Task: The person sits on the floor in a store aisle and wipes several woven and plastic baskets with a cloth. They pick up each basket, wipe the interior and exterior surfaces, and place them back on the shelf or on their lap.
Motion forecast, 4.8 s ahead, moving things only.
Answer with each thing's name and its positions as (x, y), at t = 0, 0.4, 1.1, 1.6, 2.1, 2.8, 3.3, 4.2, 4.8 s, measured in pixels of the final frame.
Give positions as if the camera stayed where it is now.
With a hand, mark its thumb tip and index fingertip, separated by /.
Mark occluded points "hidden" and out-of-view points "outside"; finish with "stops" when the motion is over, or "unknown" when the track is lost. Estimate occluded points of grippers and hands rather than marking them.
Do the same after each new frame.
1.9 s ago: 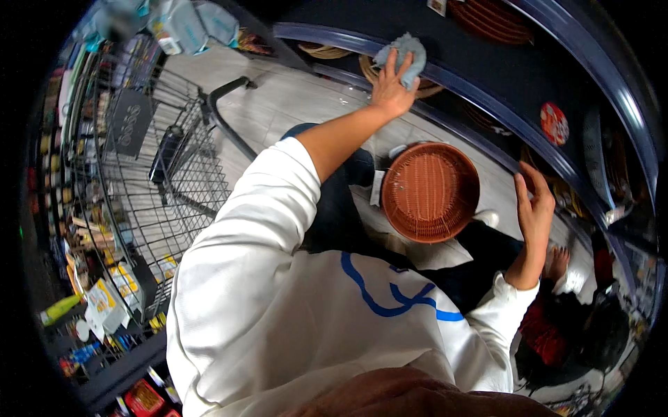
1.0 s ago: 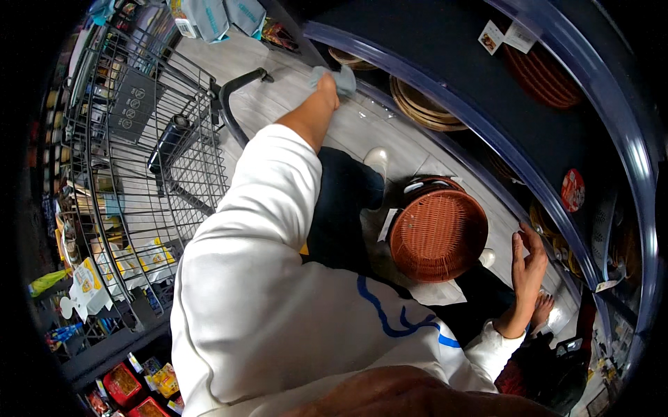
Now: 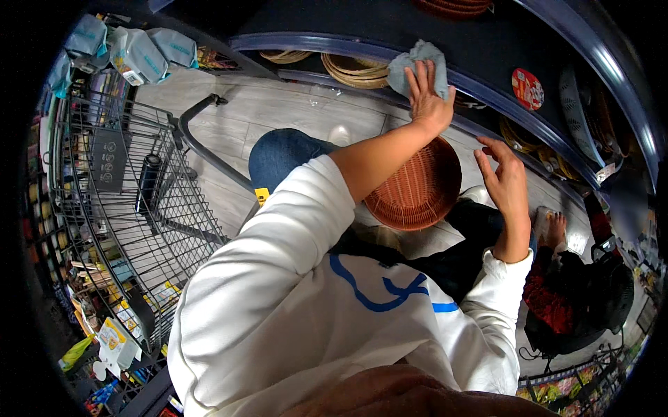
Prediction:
light blue cleaning cloth: (417, 69) (300, 43) (459, 86) (559, 155) (590, 181) (512, 120) (384, 86) (502, 152) (517, 151)
left hand: (453, 91)/(427, 62) (329, 47)/(319, 50) (452, 119)/(482, 98) (549, 156)/(570, 168) (580, 185)/(592, 190) (496, 129)/(524, 131) (389, 71)/(382, 72) (396, 31)/(394, 26) unknown
right hand: (479, 152)/(483, 139) (484, 155)/(487, 142) (508, 192)/(513, 179) (508, 196)/(510, 190) (491, 218)/(487, 219) (481, 188)/(487, 174) (478, 167)/(487, 153) (530, 146)/(513, 122) (549, 150)/(533, 123)

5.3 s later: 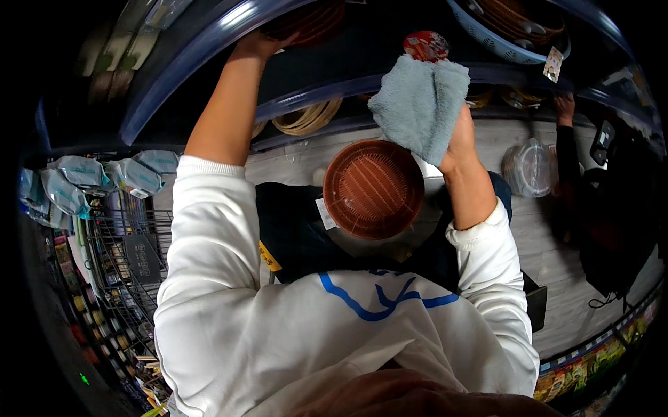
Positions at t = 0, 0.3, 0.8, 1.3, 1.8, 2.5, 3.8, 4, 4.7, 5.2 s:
light blue cleaning cloth: (421, 106) (421, 108) (382, 22) (374, 30) (365, 50) (424, 257) (373, 135) (455, 150) (320, 199) (355, 180)
stack of oval brown woven baskets: hidden hidden (314, 31) (320, 44) (297, 59) (384, 179) (380, 189) (378, 190) (375, 197) (379, 200)
right hand: (448, 80)/(416, 71) (446, 81)/(416, 73) outside outside/(360, 5) (362, 12)/(343, 19) (433, 214)/(432, 193) (386, 127)/(374, 104) (461, 136)/(465, 111) (320, 201)/(318, 184) (353, 173)/(359, 152)

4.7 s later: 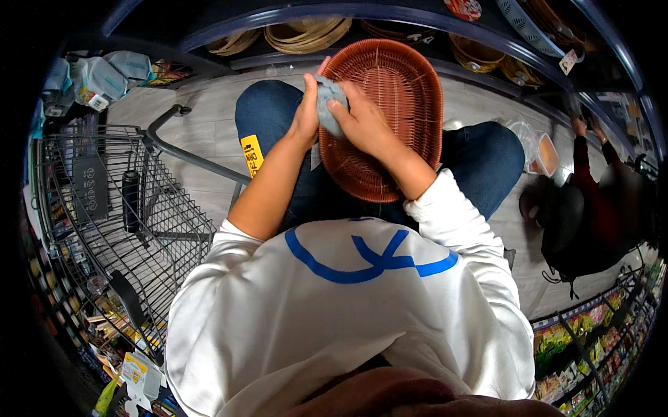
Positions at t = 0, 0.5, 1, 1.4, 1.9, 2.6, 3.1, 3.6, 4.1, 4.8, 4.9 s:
light blue cleaning cloth: (331, 104) (385, 87) (376, 183) (388, 92) (363, 60) (412, 47) (422, 218) (421, 118) (410, 59) (372, 30) (371, 43)
stack of oval brown woven baskets: (382, 120) (384, 124) (385, 125) (386, 125) (382, 126) (378, 122) (375, 121) (349, 120) (344, 123) (339, 129) (337, 128)
left hand: (306, 72)/(330, 65) (345, 84)/(339, 58) unknown
right hand: (332, 106)/(331, 89) (387, 78)/(395, 63) (398, 189)/(381, 176) (383, 116)/(377, 101) (391, 76)/(377, 60) (439, 65)/(432, 44) (445, 221)/(435, 202) (435, 137)/(428, 118) (416, 64)/(417, 50) (377, 51)/(373, 52) (382, 53)/(375, 52)

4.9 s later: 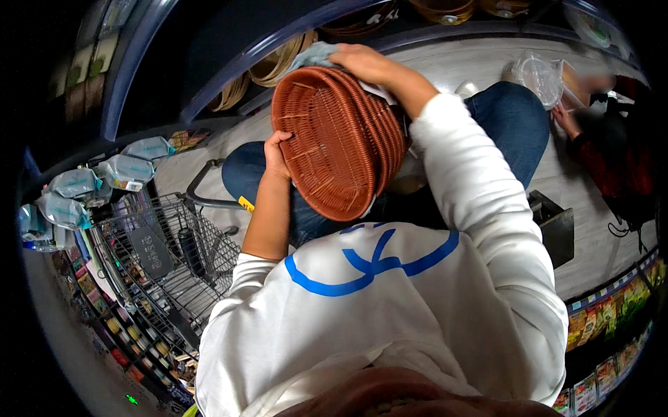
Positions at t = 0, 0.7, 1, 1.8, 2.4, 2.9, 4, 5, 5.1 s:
light blue cleaning cloth: (316, 55) (304, 36) (322, 53) (415, 47) (433, 68) (307, 126) (335, 46) (295, 87) (313, 73)
stack of oval brown woven baskets: (334, 142) (341, 144) (344, 145) (333, 137) (347, 131) (346, 135) (413, 111) (415, 114) (417, 117)
left hand: (288, 133)/(301, 119) (291, 139)/(293, 108) (294, 135)/(295, 104) (283, 130)/(296, 110) (298, 113)/(303, 99) (287, 114)/(299, 100) (329, 60)/(334, 51) (315, 79)/(314, 63) (321, 95)/(323, 77)
right hand: (327, 60)/(328, 60) (316, 49)/(317, 50) (342, 44)/(346, 51) (386, 50)/(390, 46) (445, 59)/(430, 50) (352, 93)/(365, 41) (431, 96)/(427, 84) (426, 97)/(422, 87) (428, 100)/(424, 90)

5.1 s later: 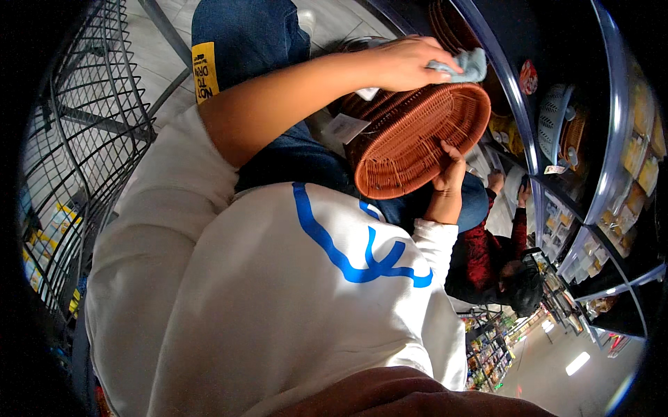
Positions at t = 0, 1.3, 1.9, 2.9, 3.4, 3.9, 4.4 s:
light blue cleaning cloth: (463, 66) (360, 65) (382, 18) outside outside outside outside
stack of oval brown woven baskets: (417, 136) (424, 124) outside hidden hidden hidden hidden
left hand: (445, 80)/(457, 71) (362, 85)/(350, 69) outside outside outside outside outside
right hand: (443, 144)/(441, 130) (474, 144)/(460, 122) outside (570, 7)/outside unknown

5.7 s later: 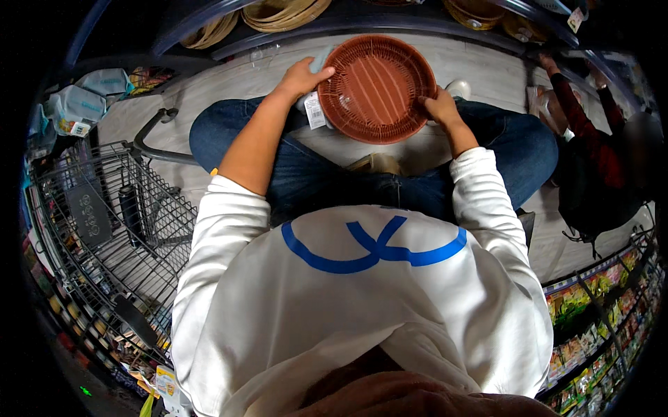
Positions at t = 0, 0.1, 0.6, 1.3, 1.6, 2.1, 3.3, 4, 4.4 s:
light blue cleaning cloth: (319, 63) (313, 43) (387, 50) (360, 89) (351, 110) (358, 80) (400, 138) (327, 82) (346, 130)
left hand: (331, 72)/(313, 60) (316, 47)/(302, 44) (397, 82)/(390, 50) (333, 85)/(329, 70) (331, 86)/(329, 70) (331, 84)/(330, 69) (331, 83)/(329, 69) (298, 70)/(326, 69) (338, 73)/(336, 67)
right hand: (422, 103)/(425, 93) (421, 101)/(428, 91) (433, 74)/(404, 76) (363, 81)/(376, 62) (369, 130)/(355, 115) (369, 79)/(363, 72) (408, 153)/(413, 145) (336, 109)/(320, 87) (374, 152)/(350, 143)

